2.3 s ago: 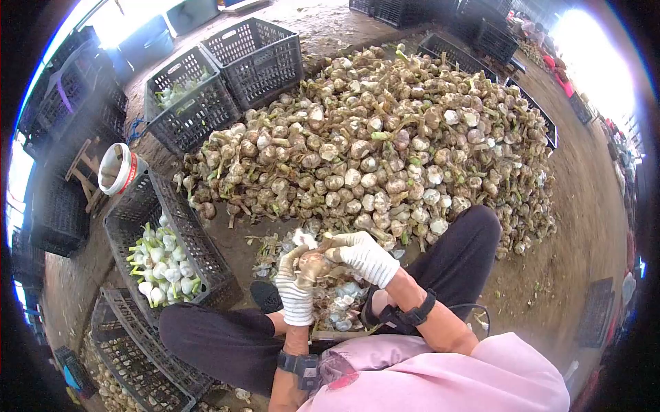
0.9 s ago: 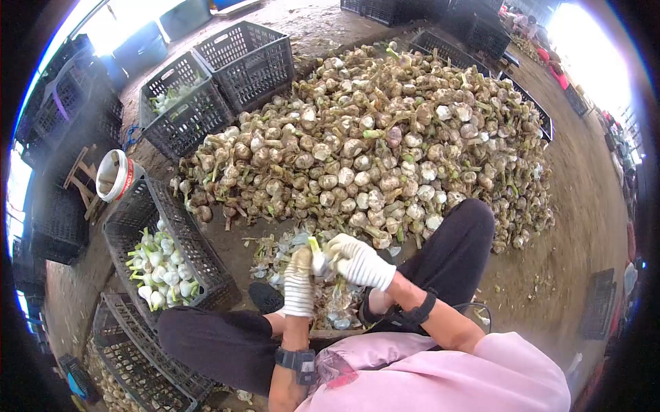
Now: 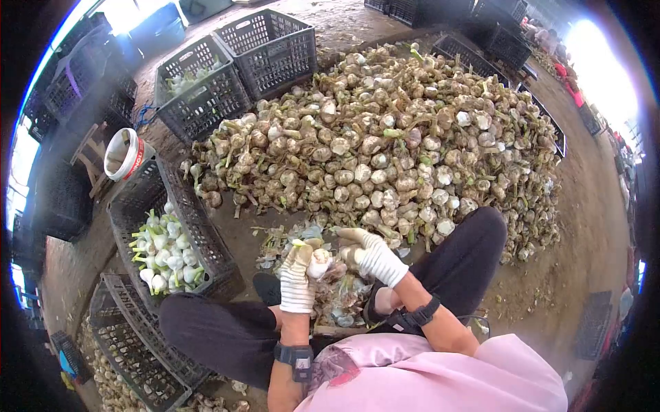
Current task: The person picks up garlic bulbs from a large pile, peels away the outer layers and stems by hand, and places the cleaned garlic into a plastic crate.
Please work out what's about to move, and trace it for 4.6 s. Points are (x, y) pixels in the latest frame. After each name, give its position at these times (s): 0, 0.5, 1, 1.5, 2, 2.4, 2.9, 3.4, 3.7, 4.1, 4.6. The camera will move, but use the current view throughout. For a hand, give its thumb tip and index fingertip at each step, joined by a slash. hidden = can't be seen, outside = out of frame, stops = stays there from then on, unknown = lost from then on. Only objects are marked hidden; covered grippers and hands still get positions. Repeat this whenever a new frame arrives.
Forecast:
garlic bulb: (319, 263) (323, 264) (326, 269) (311, 264) (197, 264) (182, 247) hidden hidden hidden hidden hidden
garlic bulb: hidden hidden hidden hidden hidden (367, 238) (316, 250) (326, 256) (324, 263) (324, 258) (321, 256)
left hand: (300, 248)/(313, 245) (318, 248)/(318, 246) (317, 252)/(320, 253) (293, 247)/(310, 252) (180, 267)/(197, 248) (261, 254)/(269, 250) (301, 242)/(311, 238) (334, 258)/(322, 244) (319, 261)/(320, 253) (316, 253)/(322, 249) (331, 256)/(313, 245)
right hand: (343, 254)/(339, 236) (339, 260)/(333, 252) (336, 261)/(336, 251) (336, 267)/(337, 264) (337, 280)/(328, 274) (360, 246)/(367, 246) (328, 240)/(324, 228) (338, 246)/(332, 243) (337, 252)/(331, 248) (333, 248)/(328, 245) (336, 248)/(330, 243)

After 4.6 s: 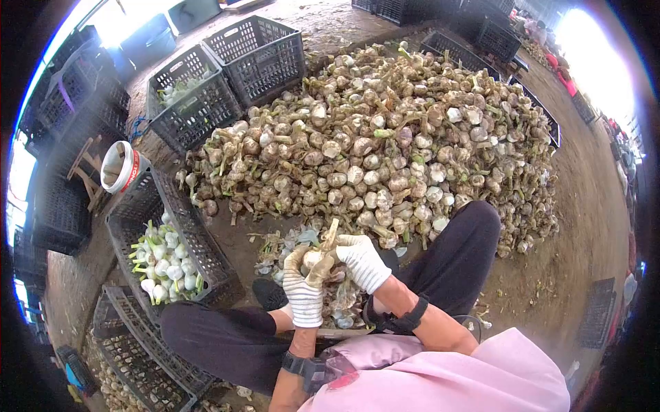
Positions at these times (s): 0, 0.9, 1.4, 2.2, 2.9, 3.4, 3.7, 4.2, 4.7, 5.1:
garlic bulb: (315, 260) (316, 272) (331, 265) (314, 266) (311, 264) (306, 268) (294, 268) (297, 254) (308, 248) hidden
left hand: (324, 259)/(307, 249) (303, 261)/(308, 257) (323, 260)/(325, 252) (310, 259)/(309, 250) (312, 253)/(306, 247) (285, 256)/(295, 255) (265, 253)/(282, 263) (274, 251)/(284, 247) (285, 254)/(292, 253) (266, 262)/(268, 262)
right hand: (329, 251)/(323, 246) (330, 263)/(321, 261) (345, 257)/(335, 251) (339, 264)/(335, 232) (331, 262)/(324, 237) (330, 258)/(326, 255) (340, 272)/(334, 264) (326, 257)/(319, 241) (311, 239)/(305, 239) (248, 97)/(249, 100)

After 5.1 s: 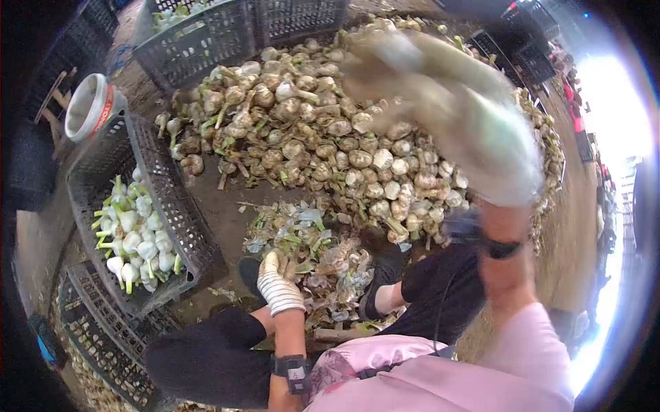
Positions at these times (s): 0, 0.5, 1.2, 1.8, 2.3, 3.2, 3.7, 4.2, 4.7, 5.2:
heap of garlic peels: (318, 265) (318, 270) (373, 301) (427, 328) (499, 350) stops
bunch of unpeeled garlic: hidden hidden hidden hidden hidden (211, 109) (209, 122) (213, 124) (248, 171) (266, 205)
left hand: (271, 253)/(270, 252) (291, 228)/(275, 212) (357, 302)/(349, 291) (336, 304)/(332, 295) (380, 299)/(381, 295) (258, 251)/(274, 253) (199, 138)/(192, 140) (205, 119)/(198, 122) (243, 172)/(224, 167) (217, 204)/(221, 211)
right hand: (464, 64)/(378, 45) (448, 324)/(444, 321) (412, 301)/(402, 288) (404, 328)/(400, 323) (493, 304)/(495, 295) (219, 104)/(219, 92) (221, 109)/(217, 88) (215, 119)/(220, 106) (255, 179)/(249, 154) (180, 146)/(173, 136)

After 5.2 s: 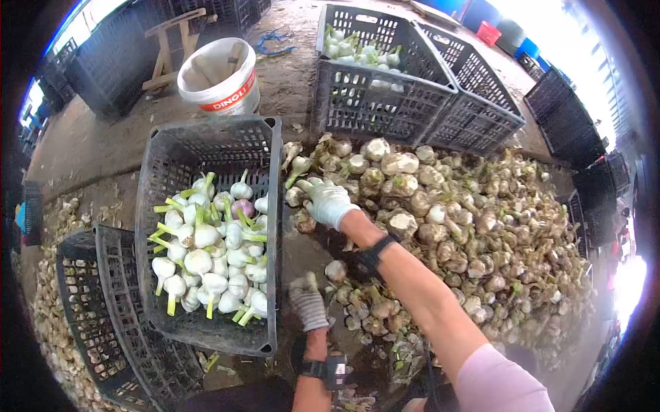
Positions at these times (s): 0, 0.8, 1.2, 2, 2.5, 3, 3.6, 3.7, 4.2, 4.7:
garlic bulb: hidden hidden hidden hidden hidden (523, 368) outside outside outside outside
bunch of unpeeled garlic: (315, 216) (381, 265) (367, 278) hidden hidden hidden hidden hidden hidden hidden
bunch of unpeeled garlic: hidden hidden hidden (365, 224) (391, 322) (434, 350) hidden hidden hidden hidden
left hand: (314, 277)/(310, 282) (352, 276)/(351, 267) (358, 270)/(356, 262) (350, 227)/(330, 209) (377, 291)/(368, 286) (352, 237)/(338, 231) outside/(439, 405) outside/(439, 411) outside outside
right hand: (312, 201)/(306, 184) (408, 276)/(388, 259) (355, 244)/(346, 237) (379, 231)/(373, 218) (400, 311)/(388, 302) (522, 364)/(524, 352) (457, 409)/(444, 401) outside/(448, 406) outside outside

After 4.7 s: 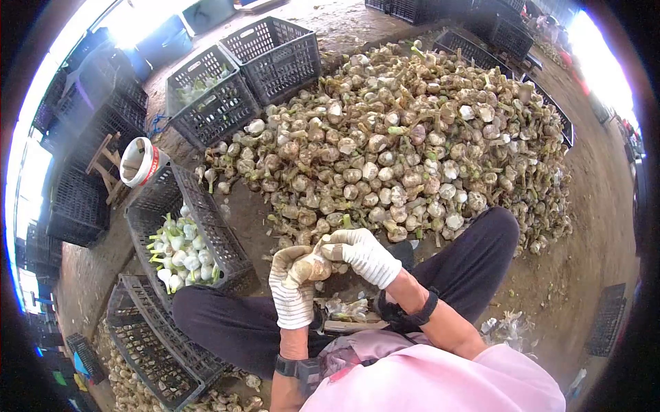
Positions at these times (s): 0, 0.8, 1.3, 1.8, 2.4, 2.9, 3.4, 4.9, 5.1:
garlic bulb: (315, 267) (310, 262) (323, 262) (321, 268) (320, 265) (315, 264) (289, 267) (292, 266) (304, 262)
left hand: (306, 263)/(301, 252) (285, 246)/(311, 247) (304, 241)/(308, 237) (311, 255)/(314, 251) (312, 247)/(316, 240) (319, 249)/(312, 246) (267, 248)/(280, 249) (266, 254)/(283, 253) (288, 249)/(301, 247)
right hand: (326, 249)/(320, 248) (327, 258)/(317, 251) (337, 262)/(329, 256) (333, 248)/(330, 243) (324, 254)/(323, 244) (330, 258)/(324, 241) (343, 300)/(335, 297) (340, 290)/(339, 285) (313, 266)/(302, 242)

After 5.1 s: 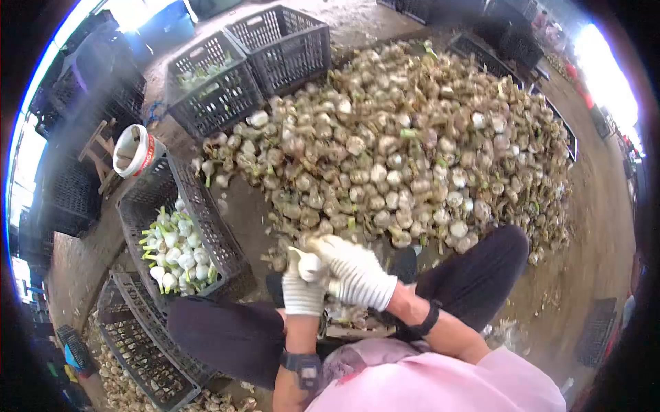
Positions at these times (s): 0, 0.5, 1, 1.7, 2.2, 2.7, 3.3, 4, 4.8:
garlic bulb: (310, 267) (292, 258) (295, 260) (290, 255) (300, 255) hidden hidden hidden hidden
garlic bulb: hidden hidden hidden hidden hidden hidden (307, 228) (342, 263) (333, 256)
left hand: (294, 253)/(308, 250) (267, 250)/(278, 248) (271, 253)/(280, 250) (272, 248)/(281, 248) (289, 246)/(291, 247) (278, 253)/(278, 252) (293, 244)/(292, 239) (351, 263)/(338, 242) (341, 260)/(324, 243)
right hand: (324, 273)/(313, 248) (324, 219)/(309, 223) (307, 223)/(304, 232) (302, 241)/(300, 242) (308, 264)/(302, 240) (256, 110)/(255, 102) (310, 222)/(310, 222) (355, 252)/(347, 245) (348, 257)/(344, 235)

